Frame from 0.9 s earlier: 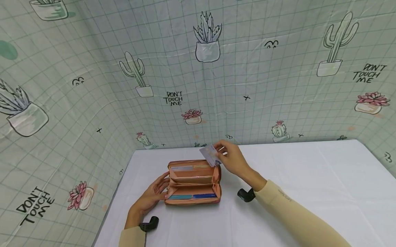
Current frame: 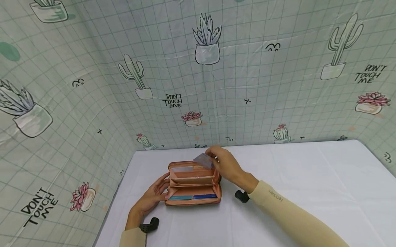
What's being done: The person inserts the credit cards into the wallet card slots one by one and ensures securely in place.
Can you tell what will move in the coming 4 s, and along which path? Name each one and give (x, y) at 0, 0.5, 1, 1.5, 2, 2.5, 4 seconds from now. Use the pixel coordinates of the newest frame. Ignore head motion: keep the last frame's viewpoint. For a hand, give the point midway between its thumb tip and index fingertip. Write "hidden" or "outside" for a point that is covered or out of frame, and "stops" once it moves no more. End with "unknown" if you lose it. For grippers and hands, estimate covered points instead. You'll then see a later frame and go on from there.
light gray credit card: (204, 161) (204, 162) (203, 167) (203, 167) (203, 167) stops
right hand: (209, 156) (207, 157) (204, 163) (203, 163) (202, 164) (202, 163) (204, 168)

